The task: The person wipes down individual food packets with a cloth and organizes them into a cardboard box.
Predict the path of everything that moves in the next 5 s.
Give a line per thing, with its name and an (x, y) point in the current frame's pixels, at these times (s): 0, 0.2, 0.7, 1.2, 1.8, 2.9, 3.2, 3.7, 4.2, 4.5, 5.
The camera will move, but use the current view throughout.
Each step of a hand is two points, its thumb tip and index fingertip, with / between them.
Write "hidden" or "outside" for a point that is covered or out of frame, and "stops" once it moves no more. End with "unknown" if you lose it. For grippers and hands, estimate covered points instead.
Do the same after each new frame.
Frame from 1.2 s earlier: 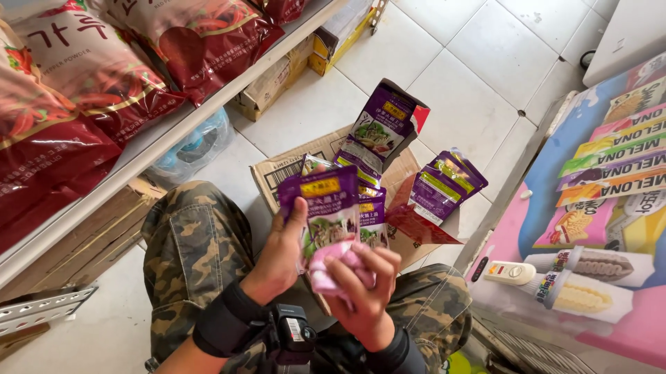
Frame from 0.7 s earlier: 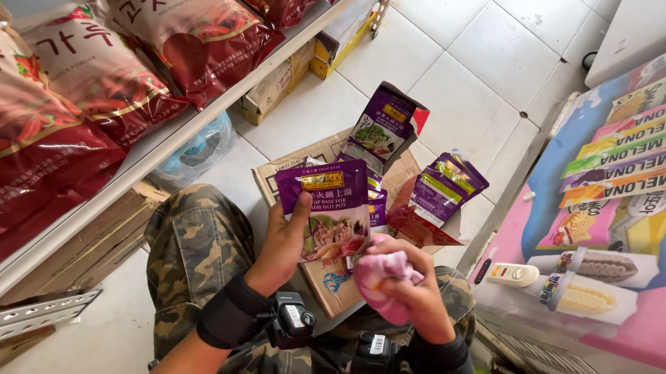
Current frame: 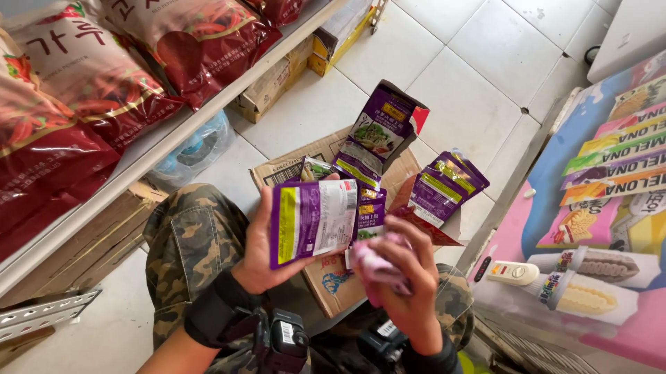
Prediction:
purple soup base packet: (313, 220) (336, 227) (336, 227) (317, 233) (337, 222) (374, 155) (383, 148) (379, 148) (384, 146) (373, 147) (373, 147)
pink cloth: (379, 265) (321, 274) (331, 259) (382, 245) (343, 271) (352, 252) (351, 250) (350, 250) (350, 250) (350, 254) (354, 250)
left hand: (262, 184)/(336, 183) (295, 217)/(351, 206) (302, 219)/(359, 241) (284, 203)/(339, 190) (319, 199)/(321, 203) (367, 135)/(369, 133) (377, 135)/(374, 130) (375, 131)/(369, 112) (358, 136)/(394, 109) (365, 151)/(376, 107) (319, 236)/(304, 179)
right hand: (361, 274)/(367, 247) (306, 286)/(321, 255) (316, 265)/(333, 242) (376, 245)/(385, 217) (337, 280)/(350, 252) (350, 266)/(359, 242) (350, 262)/(360, 242) (349, 262)/(358, 242) (347, 262)/(358, 241) (348, 264)/(359, 242) (345, 255)/(351, 239)

